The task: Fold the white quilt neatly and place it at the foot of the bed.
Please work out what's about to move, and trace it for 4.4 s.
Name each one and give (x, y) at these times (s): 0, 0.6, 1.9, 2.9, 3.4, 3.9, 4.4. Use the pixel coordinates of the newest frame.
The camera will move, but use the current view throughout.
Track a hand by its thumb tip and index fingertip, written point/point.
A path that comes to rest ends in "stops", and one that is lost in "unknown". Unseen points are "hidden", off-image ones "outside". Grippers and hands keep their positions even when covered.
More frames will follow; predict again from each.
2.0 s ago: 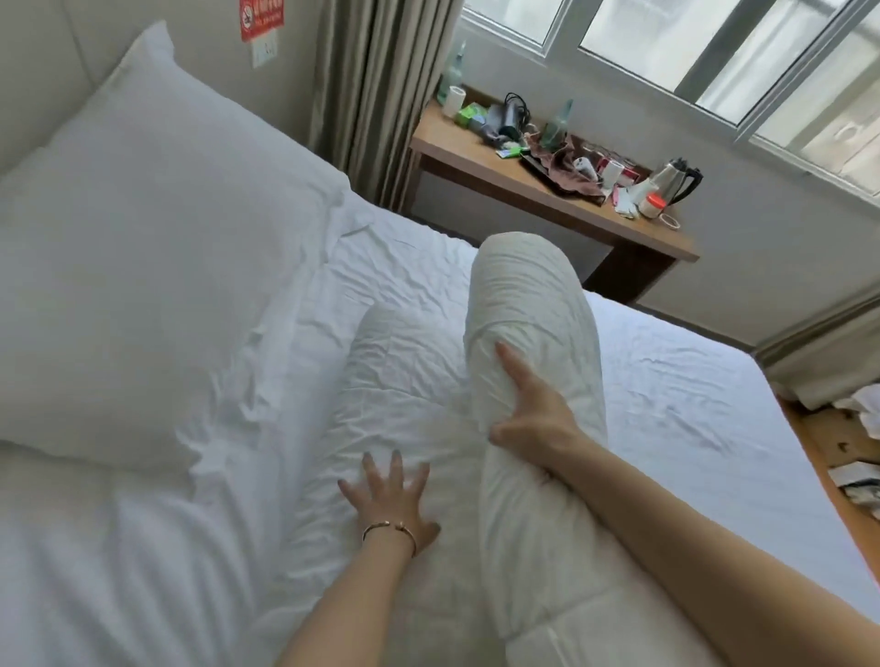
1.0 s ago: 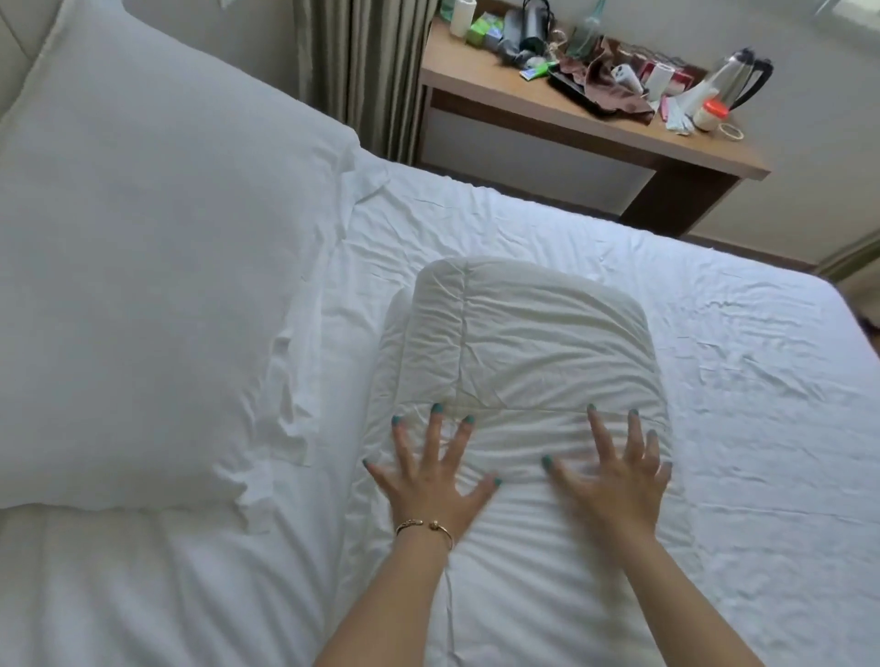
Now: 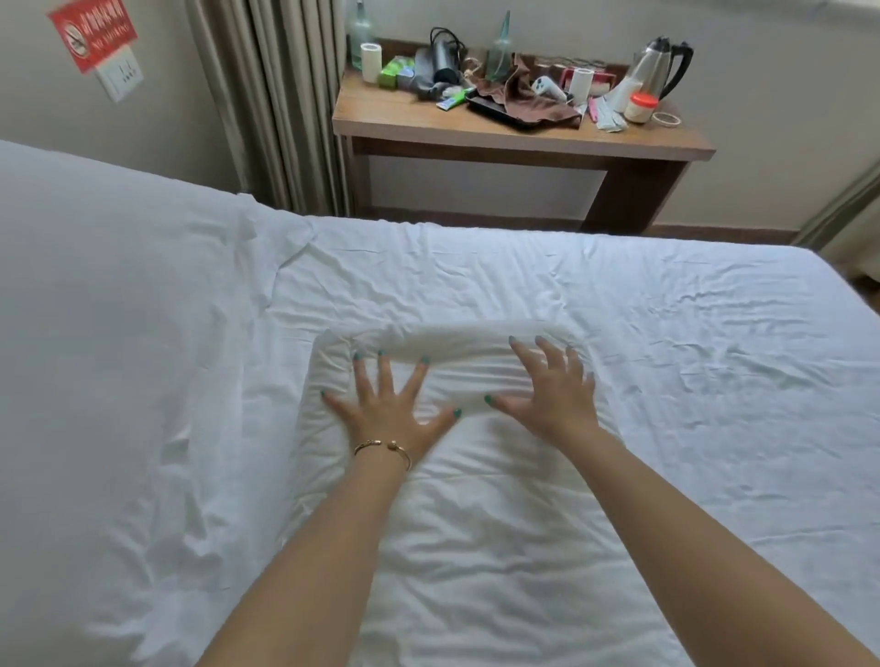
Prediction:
white quilt: (461, 523) (461, 495) (480, 607) (493, 611) (498, 592) (509, 593) outside
left hand: (457, 403)/(421, 355) (428, 410)/(400, 377) outside/(423, 621) (422, 615)/(333, 524) (429, 588)/(342, 512) (440, 596)/(359, 517) outside
right hand: (490, 398)/(505, 347) (483, 399)/(498, 367) outside/(564, 659) (585, 615)/(642, 521) (577, 594)/(635, 508) (573, 588)/(626, 508) outside

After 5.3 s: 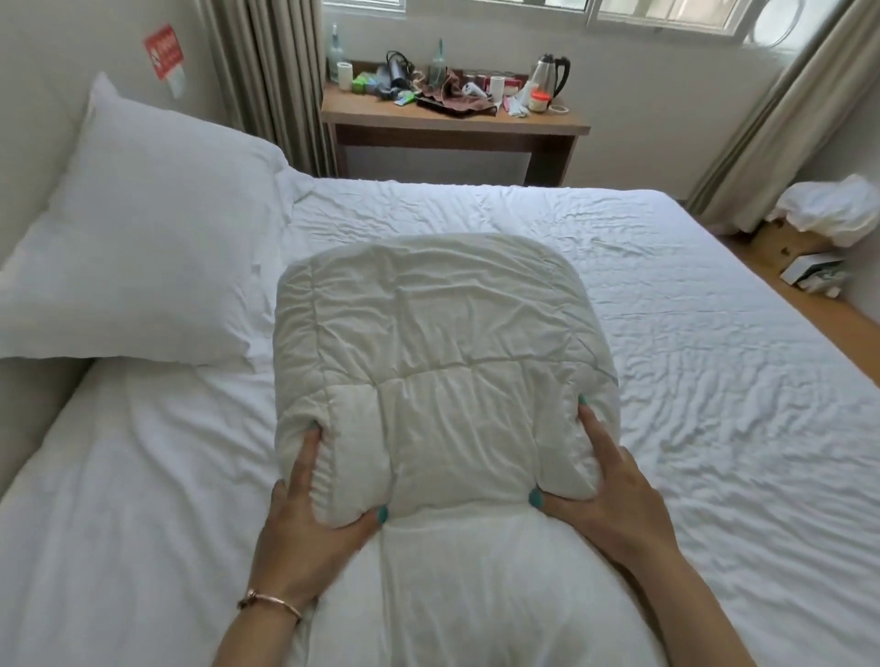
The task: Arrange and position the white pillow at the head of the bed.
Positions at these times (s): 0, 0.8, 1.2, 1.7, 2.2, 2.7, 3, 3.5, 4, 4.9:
white quilt: (457, 495) outside outside outside outside (9, 639) (218, 509) stops
white pillow: (151, 241) (151, 241) (151, 241) (151, 241) (151, 241) (151, 241) (151, 241) (151, 241) (151, 241) (173, 260)
left hand: (389, 515)/(315, 422) outside outside outside outside (36, 535)/(2, 503) (30, 535)/outside (54, 529)/(14, 506) (72, 398)/(59, 386) (135, 269)/(53, 234)
right hand: (526, 497)/(584, 397) outside outside/(336, 614) outside/(125, 457) (66, 627)/(194, 531) (37, 540)/(95, 479) (45, 543)/(90, 480) (76, 549)/(102, 494) (126, 367)/(142, 343) (165, 246)/(235, 221)

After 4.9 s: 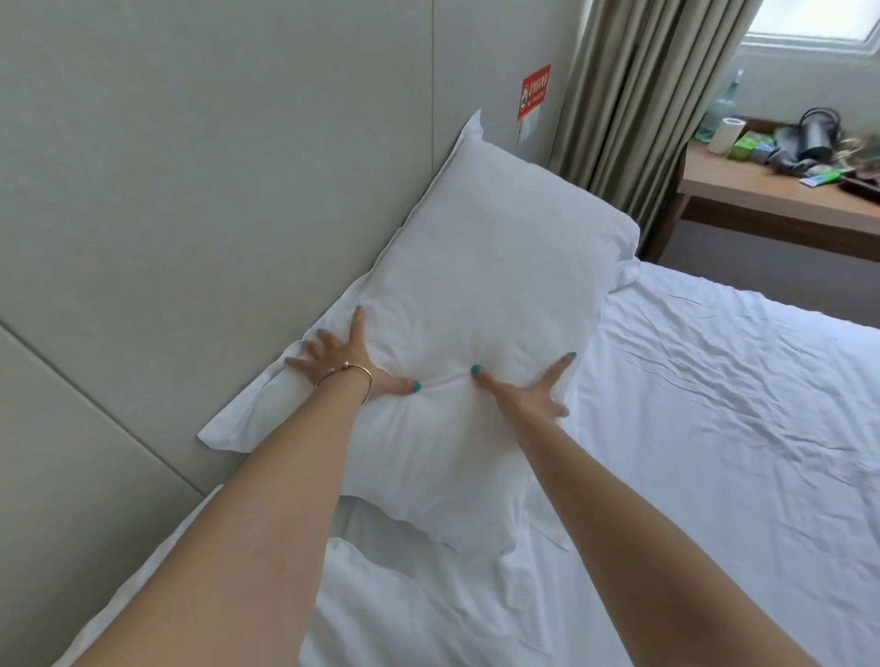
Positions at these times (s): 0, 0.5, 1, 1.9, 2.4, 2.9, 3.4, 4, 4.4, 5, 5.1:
white pillow: (454, 344) (466, 371) (459, 476) hidden outside outside outside (215, 627) stops
white pillow: hidden hidden (534, 265) (534, 265) (534, 265) (534, 265) (534, 265) (534, 265) (534, 265) (535, 363) (556, 388)
left hand: (422, 388)/(357, 307) (425, 369)/(389, 299) (399, 452)/(357, 328) unknown
right hand: (470, 366)/(575, 354) (508, 384)/(541, 323) (602, 534)/(645, 360) unknown

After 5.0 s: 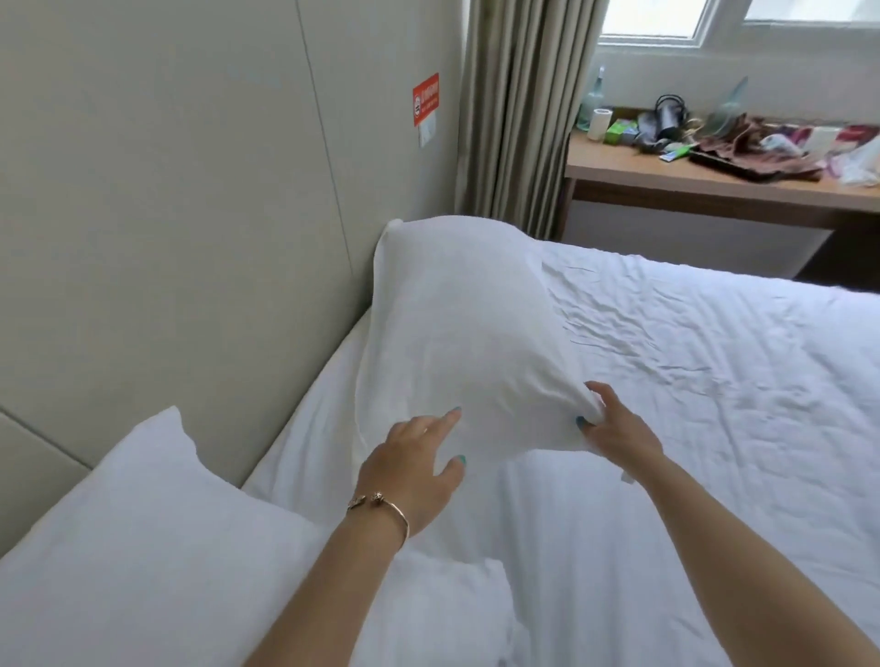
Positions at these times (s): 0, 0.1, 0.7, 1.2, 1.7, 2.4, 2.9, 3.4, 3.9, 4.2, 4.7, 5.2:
white pillow: (461, 344) (480, 363) (673, 529) outside outside outside outside hidden hidden hidden hidden outside
left hand: (457, 444)/(457, 395) (531, 501)/(527, 438) unknown
right hand: (583, 423)/(585, 390) (622, 477)/(631, 435) outside unknown

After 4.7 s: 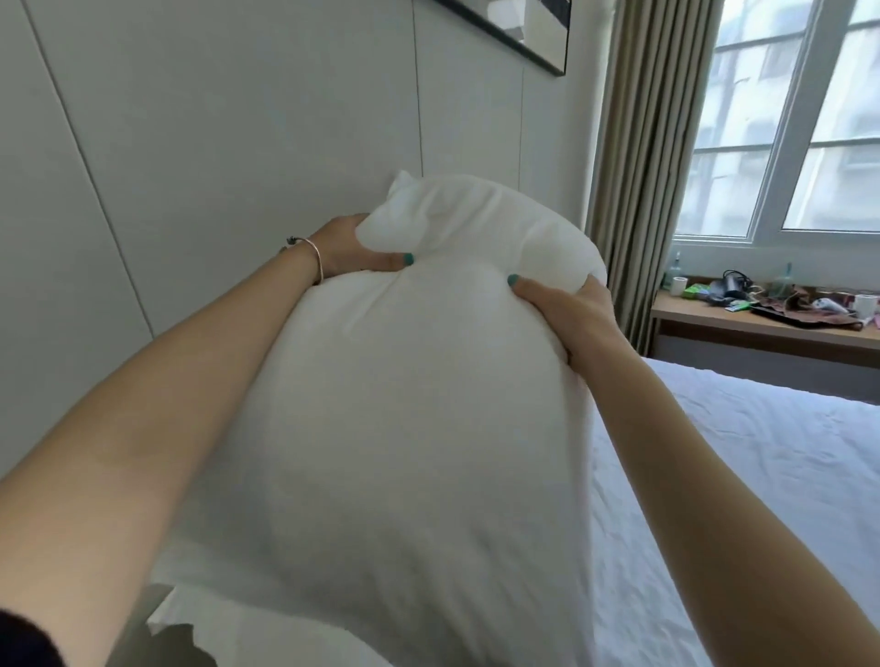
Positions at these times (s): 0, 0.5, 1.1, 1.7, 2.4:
white pillow: (419, 406) (428, 451) (421, 457) (392, 507) (392, 507)
left hand: (413, 256)/(396, 231) (412, 398)/(388, 391) (433, 404)/(411, 392) (422, 440)/(404, 423) (449, 505)/(430, 466)
right hand: (510, 272)/(557, 269) (445, 431)/(510, 433) (436, 393)/(452, 373) (441, 402)/(447, 384) (483, 496)/(482, 461)

